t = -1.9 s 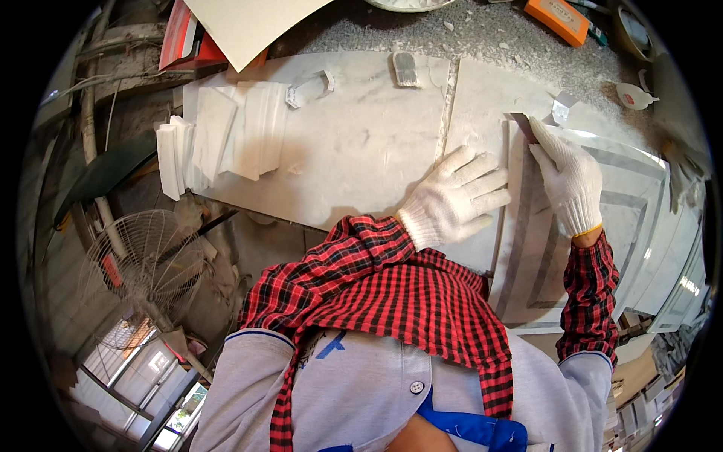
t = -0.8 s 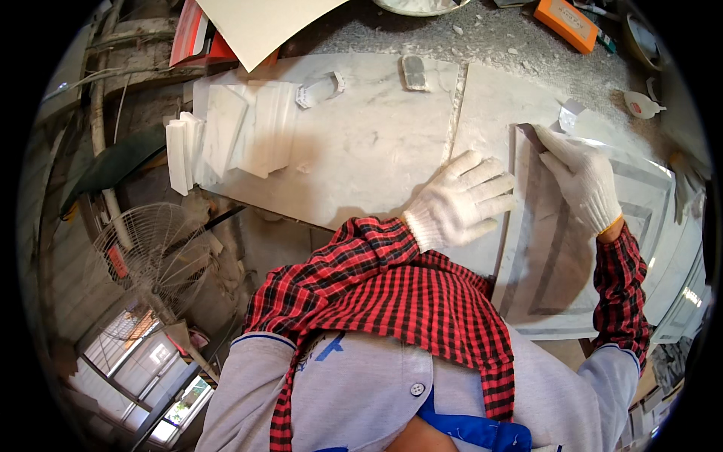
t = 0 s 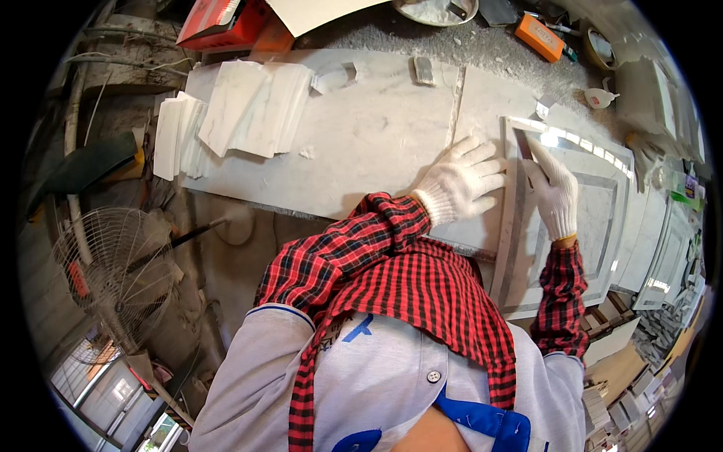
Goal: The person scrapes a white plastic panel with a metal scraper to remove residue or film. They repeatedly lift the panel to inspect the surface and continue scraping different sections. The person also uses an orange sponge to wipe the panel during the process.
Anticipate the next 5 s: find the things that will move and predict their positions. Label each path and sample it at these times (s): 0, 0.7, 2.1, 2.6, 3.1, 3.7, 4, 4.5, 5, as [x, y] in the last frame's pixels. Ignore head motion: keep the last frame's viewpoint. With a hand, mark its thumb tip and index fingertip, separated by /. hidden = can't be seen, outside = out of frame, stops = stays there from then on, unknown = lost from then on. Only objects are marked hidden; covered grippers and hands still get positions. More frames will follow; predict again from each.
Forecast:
flat metal scraper blade: [523, 145] [515, 131] [529, 139] [513, 131] [515, 120] [513, 126] [511, 127] [511, 124] [509, 121]
left hand: [491, 201]/[504, 180] [494, 205]/[505, 182] [497, 161]/[498, 144] [504, 123]/[497, 118] [510, 103]/[490, 89] [513, 114]/[493, 93] [516, 116]/[496, 96] [511, 111]/[493, 95] [501, 106]/[478, 97]
right hand: [529, 164]/[530, 139] [514, 144]/[522, 129] [524, 159]/[531, 142] [527, 145]/[528, 138] [527, 130]/[528, 124] [521, 139]/[522, 133] [517, 140]/[520, 134] [520, 136]/[522, 130] [520, 131]/[520, 124]

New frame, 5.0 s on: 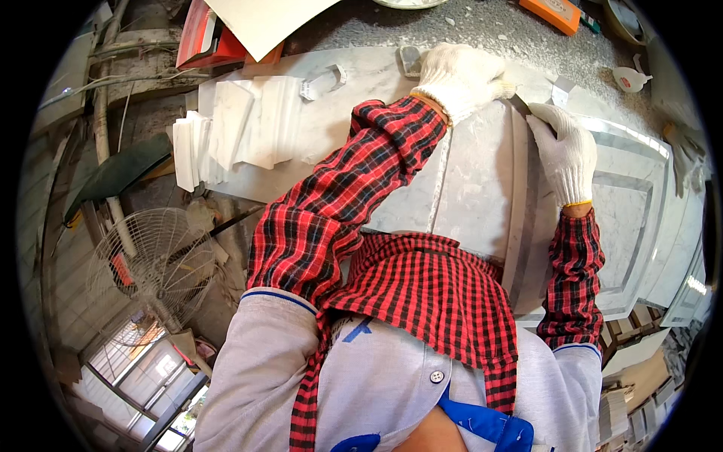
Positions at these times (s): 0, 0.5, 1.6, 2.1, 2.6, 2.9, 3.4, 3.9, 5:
white marble-patterned square panel with grey borders: [592, 228] [592, 228] [592, 228] [584, 225] [583, 230] [572, 258] [572, 262] [557, 266] [536, 267]
flat metal scraper blade: [521, 106] [522, 110] [591, 295] [574, 253] [597, 266] [598, 281] [581, 323] hidden [438, 293]
left hand: [511, 89]/[485, 80] [513, 95]/[491, 86] [537, 155]/[550, 120] [510, 244]/[503, 231] [505, 268]/[499, 257] [505, 318]/[505, 302] [501, 253]/[506, 244] [487, 296]/[496, 281] [433, 286]/[438, 277]
right hand: [533, 118]/[535, 109] [536, 121]/[536, 112] [574, 304]/[572, 295] [569, 273]/[567, 264] [589, 283]/[589, 274] [591, 298]/[591, 289] [573, 326]/[592, 318] [592, 321]/[608, 310] [440, 301]/[441, 292]

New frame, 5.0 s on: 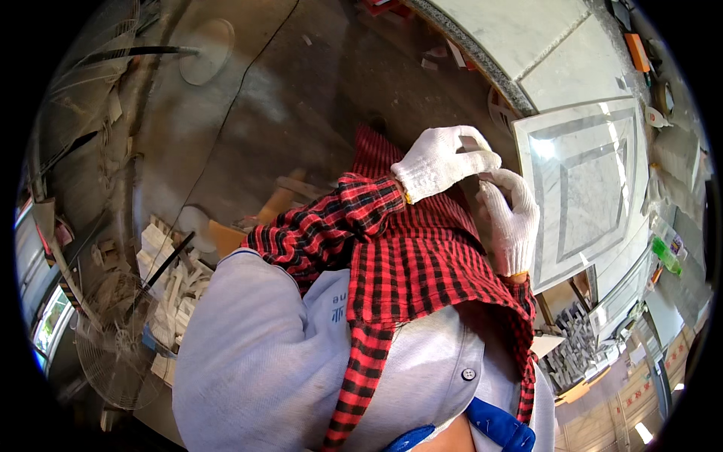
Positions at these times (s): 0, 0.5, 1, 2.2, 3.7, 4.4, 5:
white marble-patterned square panel with grey borders: [587, 198] [587, 198] [575, 189] [554, 193] stops
flat metal scraper blade: [486, 176] [545, 130] [527, 126] [495, 145] [505, 166] [506, 157] [499, 151]
left hand: [493, 162]/[491, 158] [486, 148]/[486, 135] [516, 185]/[511, 182] [473, 121]/[484, 143] [491, 144]/[506, 147] [493, 139]/[509, 141] [489, 135]/[505, 138]
right hand: [489, 187]/[487, 177] [561, 153]/[557, 140] [550, 123]/[541, 121] [522, 141]/[510, 129] [516, 174]/[517, 159] [517, 160]/[518, 142] [511, 152]/[511, 135]

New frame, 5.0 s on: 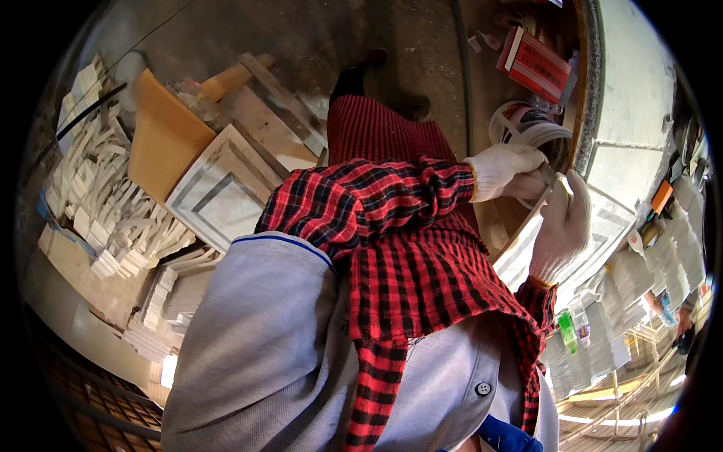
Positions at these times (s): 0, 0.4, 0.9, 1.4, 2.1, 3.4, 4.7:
white marble-patterned square panel with grey borders: [577, 244] [577, 244] [577, 244] [573, 254] [583, 271] [578, 282] [535, 238]
flat metal scraper blade: [548, 176] [551, 166] [554, 184] [571, 174] [622, 239] [620, 235] [619, 224]
orange sponge block: [662, 197] [662, 197] [662, 197] [662, 197] [662, 197] [658, 189] [503, 201]
left hand: [538, 153]/[545, 166] [538, 146]/[545, 159] [537, 141]/[539, 157] [548, 217]/[534, 191] [556, 201]/[552, 189] [662, 193]/[665, 203] [518, 216]/[499, 161]
right hand: [559, 187]/[567, 173] [566, 173]/[572, 161] [567, 213]/[578, 193] [599, 191]/[589, 180] [611, 254]/[613, 248] [604, 245]/[611, 244] [613, 235]/[617, 230]

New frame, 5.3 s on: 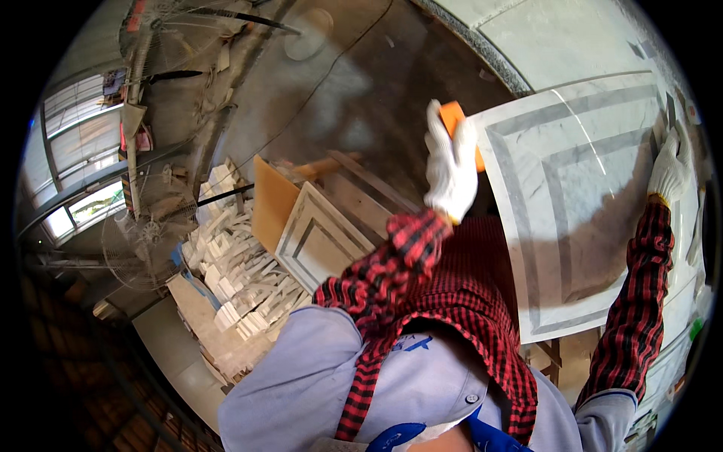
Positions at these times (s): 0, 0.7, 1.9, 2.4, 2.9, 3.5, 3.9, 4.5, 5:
orange sponge block: [461, 136] [471, 168] [469, 106] [470, 106] [470, 110] [476, 107] [485, 109] [466, 167] [456, 138]
left hand: [467, 128]/[434, 108] [471, 147]/[446, 129] [476, 111]/[484, 92] [479, 108]/[492, 86] [479, 112]/[491, 91] [484, 108]/[497, 90] [496, 111]/[509, 92] [459, 185]/[489, 135] [451, 152]/[464, 97]

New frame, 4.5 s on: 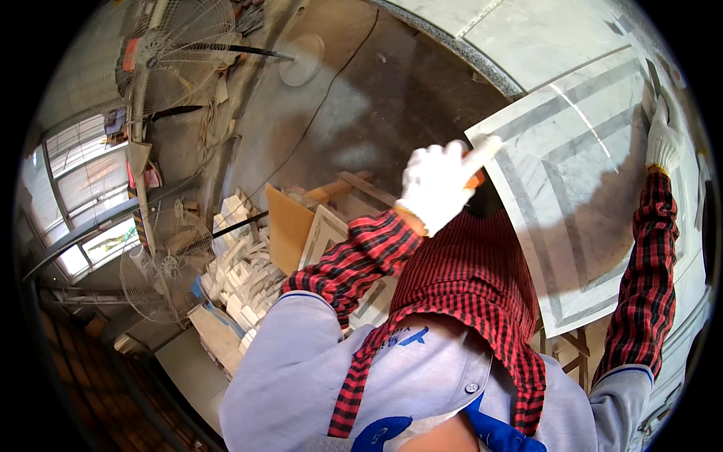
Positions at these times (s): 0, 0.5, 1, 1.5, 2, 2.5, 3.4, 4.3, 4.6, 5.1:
white marble-patterned square panel with grey borders: [590, 192] [588, 192] [589, 192] [593, 192] [590, 193] [604, 186] [638, 200] [631, 190] [625, 186] [627, 167]
flat metal scraper blade: [654, 79] [651, 77] [652, 77] [652, 76] [655, 83] [662, 88] [665, 170] [646, 318] [627, 306] [620, 285]
orange sponge block: [470, 173] [457, 147] [424, 165] [472, 70] outside stops
left hand: [465, 191]/[487, 140] [454, 160]/[459, 107] [430, 181]/[430, 138] outside [468, 0]/outside [433, 111]/[479, 117] [476, 86]/[514, 99] [520, 139]/[543, 156] [539, 151]/[547, 150] [550, 175]/[549, 184]
right hand: [661, 99]/[664, 91] [658, 95]/[661, 88] [657, 96]/[660, 88] [660, 95]/[661, 86] [661, 103]/[663, 95] [669, 109]/[669, 101] [663, 189]/[666, 186] [633, 331]/[639, 325] [615, 323]/[622, 316] [607, 297]/[613, 291]

